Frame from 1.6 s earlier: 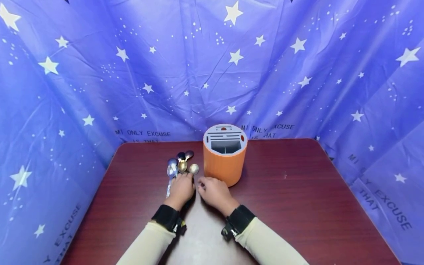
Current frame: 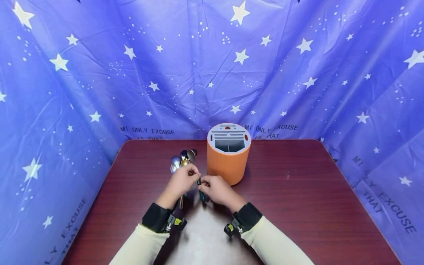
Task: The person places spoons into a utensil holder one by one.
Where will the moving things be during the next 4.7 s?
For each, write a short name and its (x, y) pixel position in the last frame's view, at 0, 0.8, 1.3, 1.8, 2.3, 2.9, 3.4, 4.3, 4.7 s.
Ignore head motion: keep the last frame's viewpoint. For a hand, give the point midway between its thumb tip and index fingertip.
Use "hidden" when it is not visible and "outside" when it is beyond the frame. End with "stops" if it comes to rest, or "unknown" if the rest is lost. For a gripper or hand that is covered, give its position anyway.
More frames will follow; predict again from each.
gold spoon with green handle: (199, 183) (209, 156) (219, 137) (227, 122) hidden hidden (231, 150) stops
left hand: (201, 176) (213, 152) (222, 134) (232, 120) (223, 131) (208, 146) (198, 166) (191, 193) (195, 197)
right hand: (203, 188) (212, 167) (219, 149) (228, 128) (233, 131) (216, 141) (199, 167) (194, 187) (196, 188)

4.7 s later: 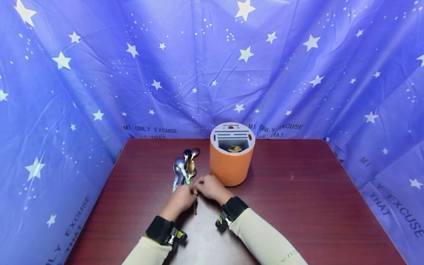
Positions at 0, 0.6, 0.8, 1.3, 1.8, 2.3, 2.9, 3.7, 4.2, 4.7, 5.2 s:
all-gold spoon: (193, 187) (200, 190) (200, 188) (202, 176) (209, 159) (221, 144) (230, 123) (238, 146) stops
left hand: (198, 197) (205, 204) (205, 204) (208, 202) (213, 186) (218, 169) (226, 151) (225, 145) (220, 149) (205, 164) (197, 179)
right hand: (199, 187) (203, 189) (204, 186) (205, 176) (211, 159) (222, 142) (230, 119) (236, 116) (218, 134) (201, 157) (195, 172)

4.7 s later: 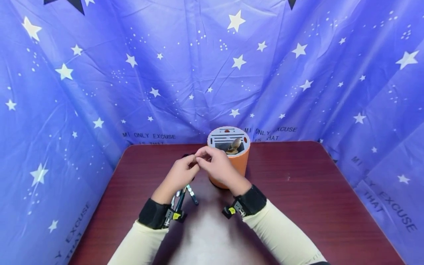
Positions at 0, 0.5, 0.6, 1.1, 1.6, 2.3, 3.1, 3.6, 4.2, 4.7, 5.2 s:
large silver spoon: (187, 185) (187, 185) (187, 185) (185, 181) (185, 181) (185, 181) (188, 187) (197, 195) (202, 199) (202, 196) (202, 190)
long silver spoon: (174, 187) (174, 187) (174, 187) (174, 187) (174, 187) (174, 187) (172, 192) (164, 195) stops
left hand: (202, 166) (195, 181) (194, 184) (192, 191) (193, 191) (194, 186) (196, 195) (205, 205) (208, 207) (206, 205) (205, 201)
right hand: (199, 159) (193, 175) (193, 178) (191, 185) (192, 186) (194, 186) (197, 186) (196, 190) (200, 193) (203, 191) (202, 184)

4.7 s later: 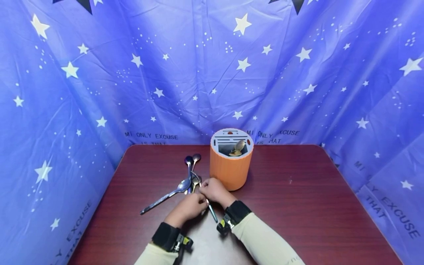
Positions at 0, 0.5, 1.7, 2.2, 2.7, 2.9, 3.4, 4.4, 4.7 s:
large silver spoon: (205, 197) (204, 191) (213, 155) (224, 135) (228, 128) (228, 131) (216, 141) stops
left hand: (208, 206) (207, 203) (218, 173) (226, 164) (229, 153) (229, 152) (220, 154) (194, 186) (189, 195)
right hand: (205, 192) (205, 185) (214, 151) (227, 130) (233, 121) (233, 124) (226, 129) (197, 179) (194, 188)

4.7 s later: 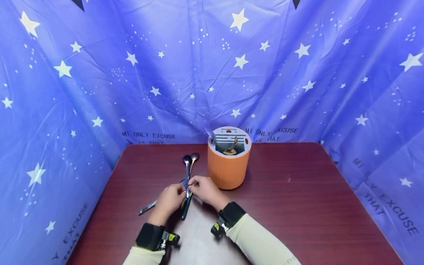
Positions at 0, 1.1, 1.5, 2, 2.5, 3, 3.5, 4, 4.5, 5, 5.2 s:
gold spoon with green handle: (189, 198) (195, 198) (195, 197) (197, 201) (199, 203) (202, 206) (203, 200) (204, 194) (205, 189) (207, 180) (209, 173)
left hand: (187, 194) (196, 203) (196, 202) (199, 206) (201, 209) (204, 210) (206, 207) (208, 203) (207, 197) (210, 189) (212, 185)
right hand: (192, 187) (195, 190) (198, 191) (200, 194) (203, 195) (205, 197) (205, 192) (206, 186) (204, 181) (206, 171) (208, 165)

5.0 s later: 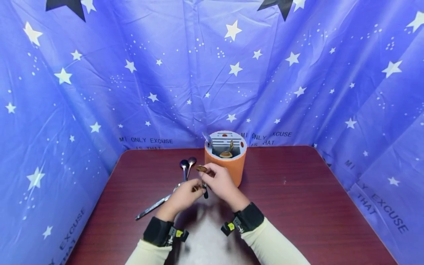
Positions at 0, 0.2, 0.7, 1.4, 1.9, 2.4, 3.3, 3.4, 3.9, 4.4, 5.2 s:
gold spoon with green handle: (204, 183) (206, 176) (212, 158) (217, 144) (218, 147) (229, 148) stops
left hand: (207, 191) (209, 187) (216, 172) (220, 154) (213, 154) (196, 167) (192, 193) (190, 195) (183, 202) (176, 202) (171, 202)
right hand: (203, 173) (205, 167) (213, 149) (219, 135) (219, 138) (203, 158) (194, 186) (194, 189) (194, 196) (193, 199) (193, 201)

